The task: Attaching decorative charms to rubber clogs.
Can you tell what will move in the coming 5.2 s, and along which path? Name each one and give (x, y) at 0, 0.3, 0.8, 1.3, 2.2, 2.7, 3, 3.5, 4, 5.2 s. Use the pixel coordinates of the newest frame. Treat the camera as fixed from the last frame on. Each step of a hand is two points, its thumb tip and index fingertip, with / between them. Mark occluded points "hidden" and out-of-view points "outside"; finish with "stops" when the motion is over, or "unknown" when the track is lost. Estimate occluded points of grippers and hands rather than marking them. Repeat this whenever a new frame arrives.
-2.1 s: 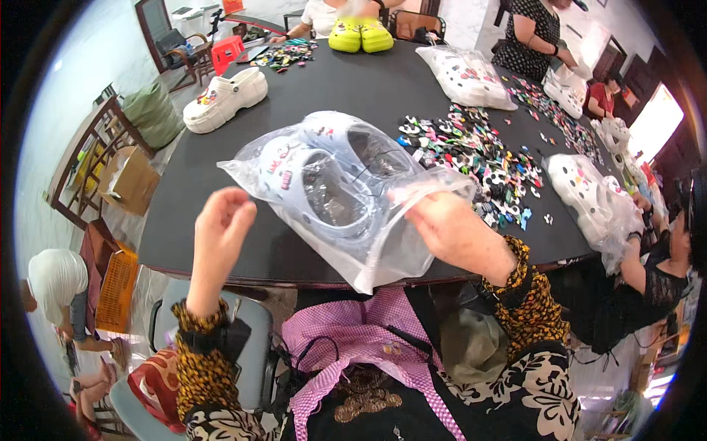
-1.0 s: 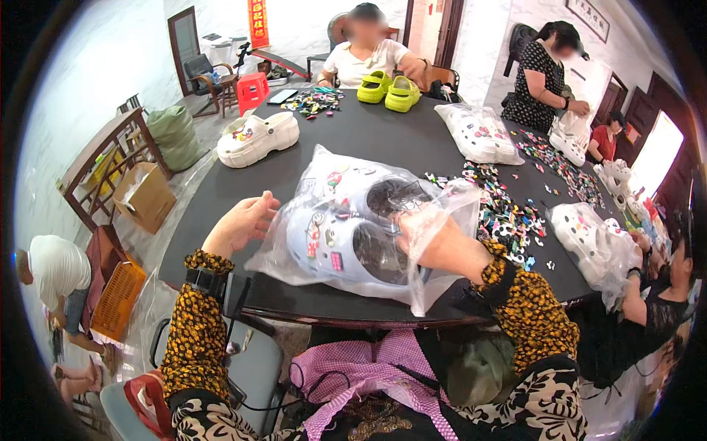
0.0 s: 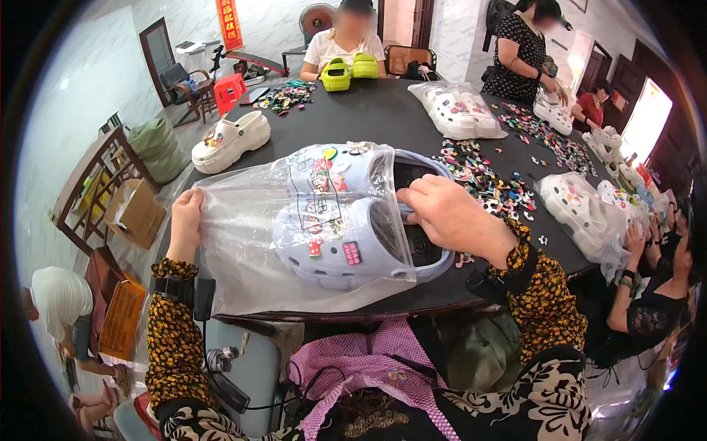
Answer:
light blue clog with charms: (356, 245) (363, 234) (367, 252) (380, 288) (401, 262) (401, 262) (401, 262) (401, 262) (370, 239) (338, 228)
light blue clog with charms: (362, 176) (372, 177) (370, 191) (363, 220) hidden hidden (375, 187) stops
clear plastic bag: (298, 234) (305, 223) (280, 229) (242, 216) (346, 166) (407, 187) (424, 193) (409, 174) (428, 203) (423, 224)
left hand: (197, 188)/(204, 190) (240, 234)/(220, 198) (237, 263)/(240, 246) (179, 224)/(182, 224) (345, 194)/(358, 156) (395, 215)/(402, 110) (407, 206)/(417, 122) (433, 191)/(407, 147) (362, 234)/(337, 208) (358, 275)/(361, 250)
right hand: (415, 217)/(406, 203) (410, 210)/(406, 196) (408, 224)/(398, 209) (423, 244)/(410, 230) (383, 195)/(369, 125) (434, 156)/(422, 135) (435, 181)/(426, 153) (417, 212)/(426, 147) (458, 194)/(439, 171) (366, 222)/(368, 208)

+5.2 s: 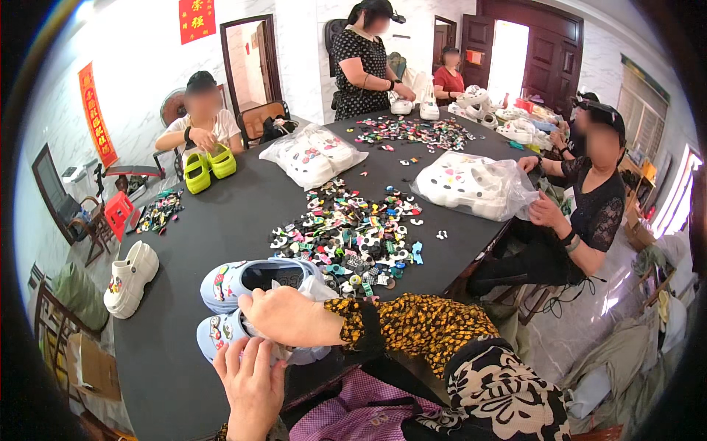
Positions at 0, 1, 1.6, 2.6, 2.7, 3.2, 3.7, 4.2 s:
light blue clog with charms: (237, 336) (253, 339) (250, 347) (261, 340) (262, 341) (262, 341) (271, 284) (371, 167)
light blue clog with charms: (256, 282) (256, 282) (256, 282) (256, 282) (251, 284) (242, 284) (259, 222) (407, 178)
clear plastic bag: (313, 291) (266, 323) (300, 297) (279, 326) (279, 326) (275, 327) (295, 272) (376, 161)
left hand: (278, 365)/(266, 345) (218, 356)/(203, 338) (226, 362)/(198, 339) (213, 385)/(200, 370) (214, 386)/(201, 371) (216, 387)/(206, 373) (217, 388)/(208, 374) (222, 387)/(212, 375)
right hand: (262, 316)/(256, 303) (298, 344)/(280, 328) (276, 348)/(257, 341) (287, 309)/(286, 295) (287, 316)/(285, 297) (264, 310)/(271, 297) (283, 247)/(289, 239) (410, 136)/(407, 128)

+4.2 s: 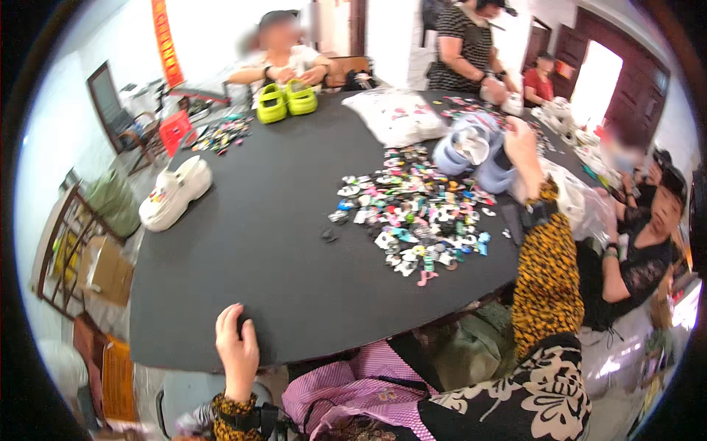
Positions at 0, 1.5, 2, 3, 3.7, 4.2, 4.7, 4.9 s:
light blue clog with charms: (496, 168) (505, 184) stops
clear plastic bag: (471, 141) (442, 177) (442, 177) hidden hidden hidden hidden hidden
left hand: (246, 323)/(241, 308) (119, 425)/(66, 258) (74, 333)/(58, 195) (161, 420)/(138, 364) (286, 440)/(285, 440) outside/(299, 440) (291, 428)/(293, 425) (280, 425)/(280, 422)
right hand: (510, 128)/(508, 119) (399, 419)/(345, 356) (430, 396)/(371, 330) (448, 362)/(443, 359) (387, 395)/(386, 398) (381, 383)/(379, 389) (387, 379)/(383, 384) (391, 378)/(388, 383)

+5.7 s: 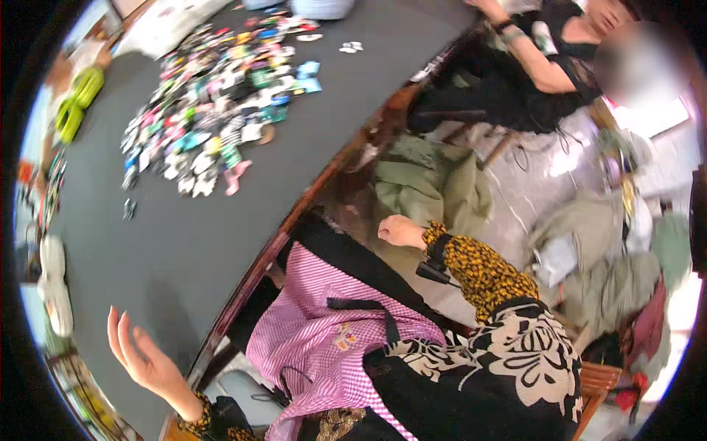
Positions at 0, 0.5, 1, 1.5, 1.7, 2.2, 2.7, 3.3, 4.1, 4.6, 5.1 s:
green woven sack: (431, 185) (431, 185) (432, 193) (431, 209) (428, 202) (426, 211) (435, 203) (428, 208) (420, 208) (413, 208) (404, 211)
right hand: (382, 234)/(383, 235) (446, 232)/(448, 231) (426, 219)/(434, 214) (402, 294)/(397, 290) (396, 257)/(393, 252) (442, 252)/(448, 247) (420, 229)/(425, 222) (378, 279)/(376, 277) (366, 248)/(367, 239) (406, 244)/(409, 242) (405, 252)/(407, 245)

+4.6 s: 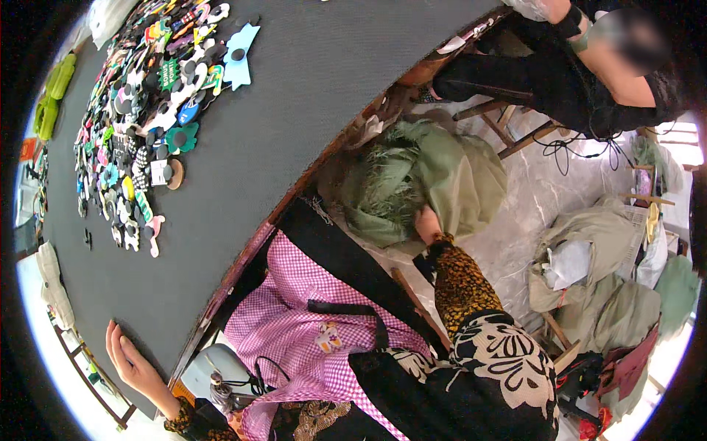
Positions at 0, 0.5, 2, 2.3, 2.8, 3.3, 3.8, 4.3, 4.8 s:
green woven sack: (425, 182) (416, 182) (433, 404) stops
bagged pair of white clogs: hidden (399, 180) (428, 194) (444, 192) (458, 151) (454, 186) (424, 206) (326, 279) (253, 378)
left hand: (120, 339)/(114, 326) (117, 354)/(112, 342) unknown
right hand: (413, 213)/(417, 210) (411, 220)/(414, 213) (424, 210)/(425, 202) (446, 212)/(452, 201) (490, 179)/(493, 165) (519, 234)/(522, 223) (456, 312)/(441, 335) (439, 230)/(412, 221) (417, 295)/(394, 253)

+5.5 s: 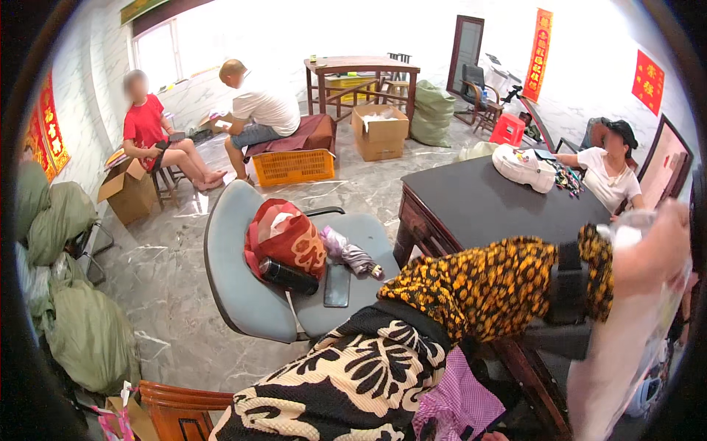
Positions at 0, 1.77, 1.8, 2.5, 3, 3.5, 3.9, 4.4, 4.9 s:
bagged pair of white clogs: (624, 331) (559, 267) (557, 268) (584, 306) (572, 301) (567, 294) (555, 294) stops
left hand: (681, 236)/(676, 247) (547, 245)/(556, 230) (544, 238)/(550, 226) (565, 234)/(560, 242) (561, 276)/(569, 273) (542, 233)/(540, 221) (519, 230)/(513, 231) (518, 230)/(510, 236) (518, 230)/(510, 237)
right hand: outside/(500, 440) (548, 402)/(556, 391) (547, 400)/(555, 390) (606, 369)/(613, 362) (574, 340)/(584, 325) (587, 346)/(593, 336) (578, 341)/(588, 322) (575, 320)/(587, 300) (565, 329)/(579, 307)

